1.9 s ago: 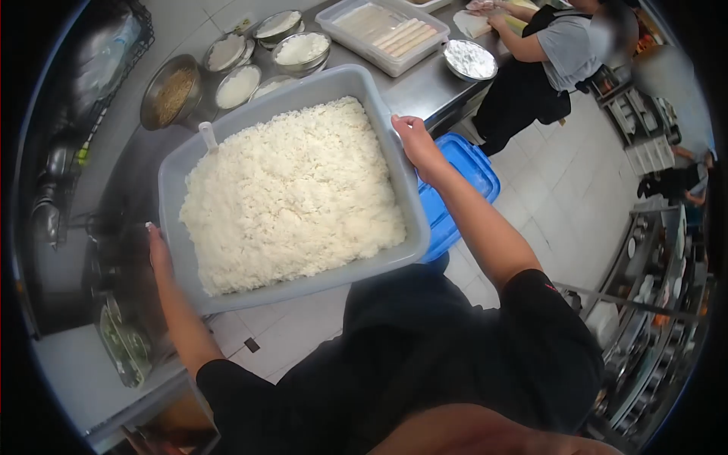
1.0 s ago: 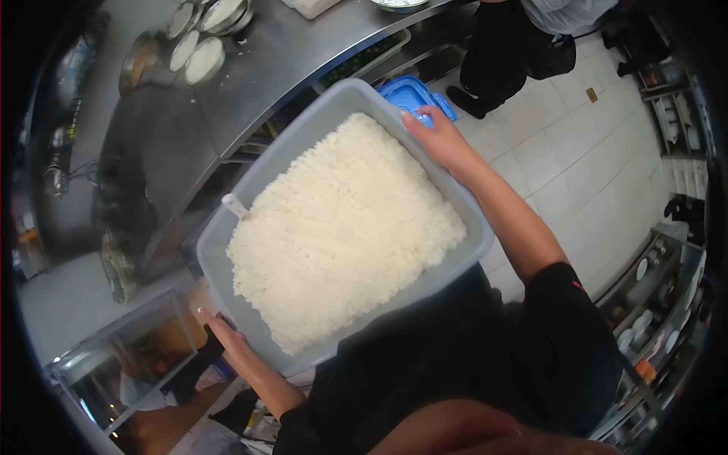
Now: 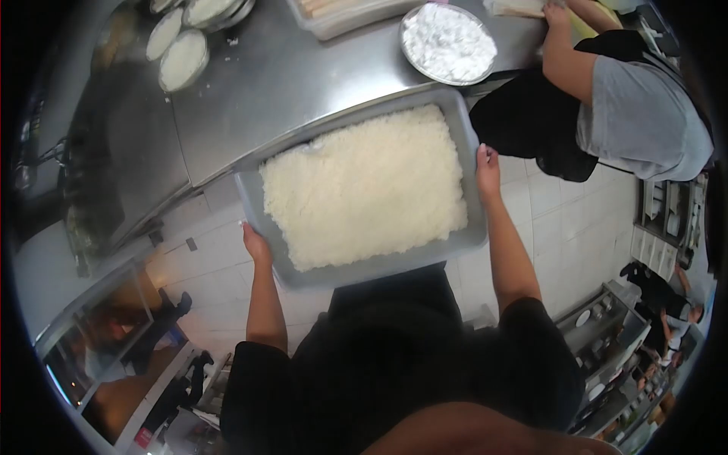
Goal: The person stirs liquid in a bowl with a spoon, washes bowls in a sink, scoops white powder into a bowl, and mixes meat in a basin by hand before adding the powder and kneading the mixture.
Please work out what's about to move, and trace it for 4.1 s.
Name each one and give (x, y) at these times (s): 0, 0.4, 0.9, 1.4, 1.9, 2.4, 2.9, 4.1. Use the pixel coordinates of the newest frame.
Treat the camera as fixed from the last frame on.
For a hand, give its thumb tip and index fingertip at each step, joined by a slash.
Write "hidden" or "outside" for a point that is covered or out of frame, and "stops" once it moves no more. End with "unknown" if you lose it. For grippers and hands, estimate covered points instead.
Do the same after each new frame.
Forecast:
bowl of white powder: (448, 44) (448, 44) (446, 35) (376, 109) (143, 286) (136, 338) (109, 296) (175, 375)
left hand: (241, 221)/(255, 217) (266, 241)/(254, 249) (362, 331)/(349, 340) (334, 333)/(323, 340) (169, 359)/(166, 355) (176, 357)/(176, 354) (163, 327)/(164, 324) (169, 405)/(168, 404)
right hand: (482, 145)/(482, 149) (483, 76)/(476, 82) (465, 65)/(458, 63) (408, 144)/(401, 132) (155, 294)/(154, 286) (133, 331)/(134, 330) (101, 289)/(103, 287) (169, 371)/(169, 370)

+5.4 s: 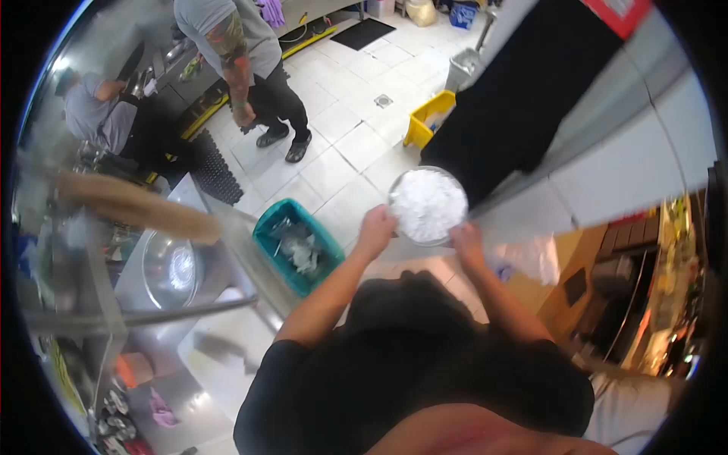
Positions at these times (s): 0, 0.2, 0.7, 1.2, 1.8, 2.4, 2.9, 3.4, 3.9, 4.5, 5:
bowl of white powder: (427, 205) (387, 131) (402, 45) outside outside outside (547, 4) (518, 19) (523, 18) stops
left hand: (394, 219)/(396, 218) (360, 147)/(359, 149) (382, 38)/(385, 41) outside outside outside outside outside (579, 38)/(581, 40) (579, 24)/(581, 26) (589, 44)/(587, 45)
right hand: (451, 230)/(449, 230) (412, 143)/(410, 145) (413, 51)/(412, 54) outside outside outside outside (512, 7)/(511, 10) (556, 2)/(557, 5) (581, 23)/(580, 25) (550, 7)/(550, 9)

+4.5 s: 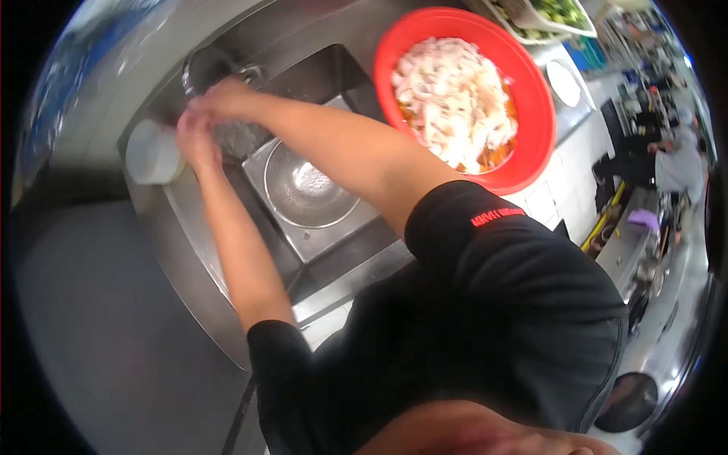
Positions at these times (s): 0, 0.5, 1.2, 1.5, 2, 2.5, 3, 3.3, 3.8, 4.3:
pile of sliced raw meat: (455, 105) (455, 105) (467, 101) (458, 103) (470, 96) (471, 98) (463, 97) (469, 98) (472, 97) (458, 95)
metal faucet handle: (250, 75) (249, 57) (299, 52) stops
left hand: (213, 112)/(210, 103) (242, 46)/(248, 50) (456, 54)/(445, 57) (444, 85)/(425, 87) (466, 68)/(439, 61) (482, 84)/(461, 77) (481, 83)/(454, 76) (486, 80)/(466, 82) (476, 92)/(452, 82) (472, 95)/(469, 74)
right hand: (199, 109)/(207, 109) (507, 94)/(501, 93) (468, 54)/(455, 62) (489, 87)/(478, 84) (490, 57)/(481, 58) (480, 77)/(468, 84) (478, 103)/(444, 68) (487, 86)/(458, 55) (492, 70)/(481, 60) (479, 56)/(464, 43)

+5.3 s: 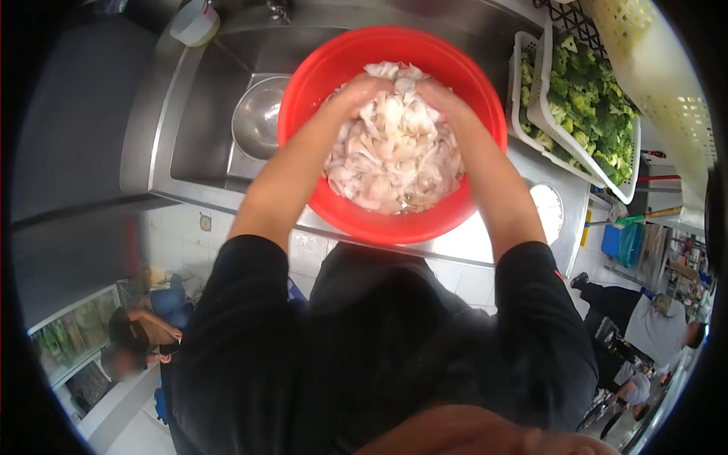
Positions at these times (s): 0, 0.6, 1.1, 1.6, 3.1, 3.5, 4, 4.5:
pile of sliced raw meat: (395, 140) (393, 139) (387, 140) (389, 142) (412, 164) (393, 141) (393, 148) (394, 136)
left hand: (393, 87)/(395, 88) (367, 86)/(381, 96) (391, 117)/(395, 122) (390, 191)/(367, 154) (382, 145)/(388, 114) (368, 146)/(360, 99) (384, 117)/(384, 108) (397, 88)/(400, 88)
right hand: (403, 81)/(392, 89) (414, 83)/(405, 88) (397, 120)/(394, 119) (391, 201)/(397, 174) (420, 152)/(422, 134) (408, 152)/(416, 133) (410, 107)/(407, 106) (405, 78)/(393, 84)

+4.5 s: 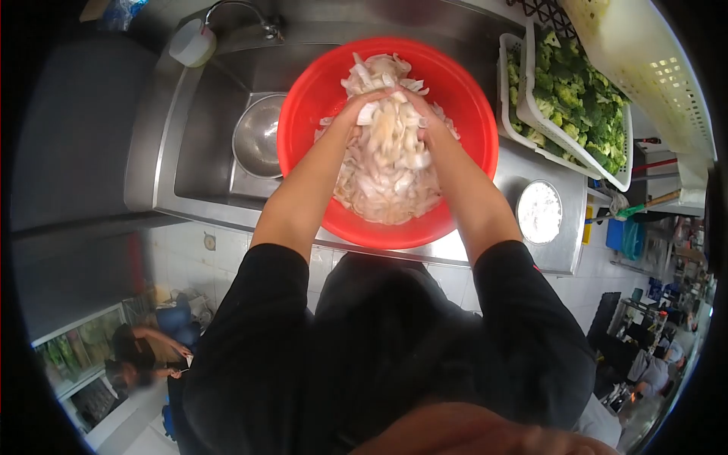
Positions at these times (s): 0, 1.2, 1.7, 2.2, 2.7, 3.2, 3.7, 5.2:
left hand: (388, 93)/(392, 94) (388, 131)/(396, 132) (383, 102)/(372, 108) (368, 144)/(342, 142) (385, 106)/(365, 84) (366, 106)/(360, 113) (367, 91)/(355, 85) (359, 91)/(351, 87)
right hand: (396, 84)/(386, 92) (396, 127)/(388, 131) (408, 100)/(418, 105) (417, 136)/(415, 148) (410, 74)/(414, 82) (421, 102)/(408, 119) (406, 86)/(413, 83) (433, 111)/(439, 114)

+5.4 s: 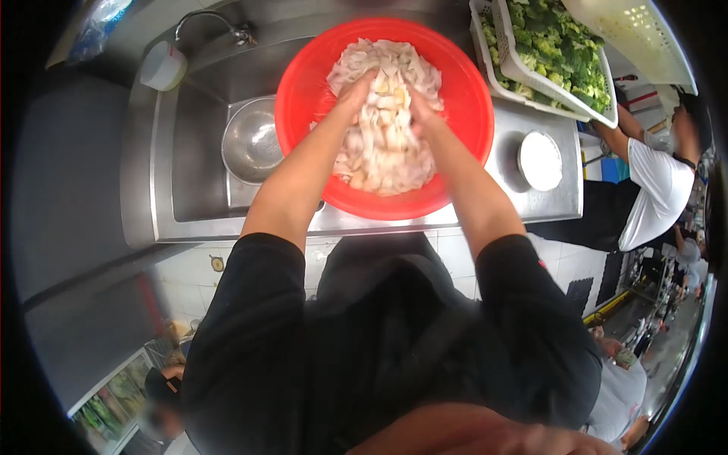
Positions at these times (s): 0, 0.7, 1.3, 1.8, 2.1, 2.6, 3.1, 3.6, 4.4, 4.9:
bowl of white powder: (539, 162) (539, 162) (539, 162) (539, 162) (539, 162) (539, 162) (536, 163) (559, 159) (342, 56) (357, 52)
pile of sliced raw meat: (384, 117) (380, 123) (385, 120) (378, 115) (367, 119) (385, 120) (383, 128) stops
left hand: (368, 72)/(360, 75) (368, 50)/(379, 67) (352, 79)/(358, 95) (360, 69)/(386, 68) (402, 121)/(381, 106) (488, 128)/(481, 111) (520, 157)/(516, 160) (538, 150)/(536, 153) (299, 54)/(293, 55) (321, 56)/(312, 57)
right hand: (405, 83)/(399, 92) (411, 54)/(389, 67) (434, 85)/(418, 95) (418, 62)/(401, 61) (439, 109)/(428, 90) (544, 150)/(538, 142) (559, 159)/(561, 147) (567, 179)/(571, 147) (327, 59)/(340, 26) (359, 48)/(356, 27)

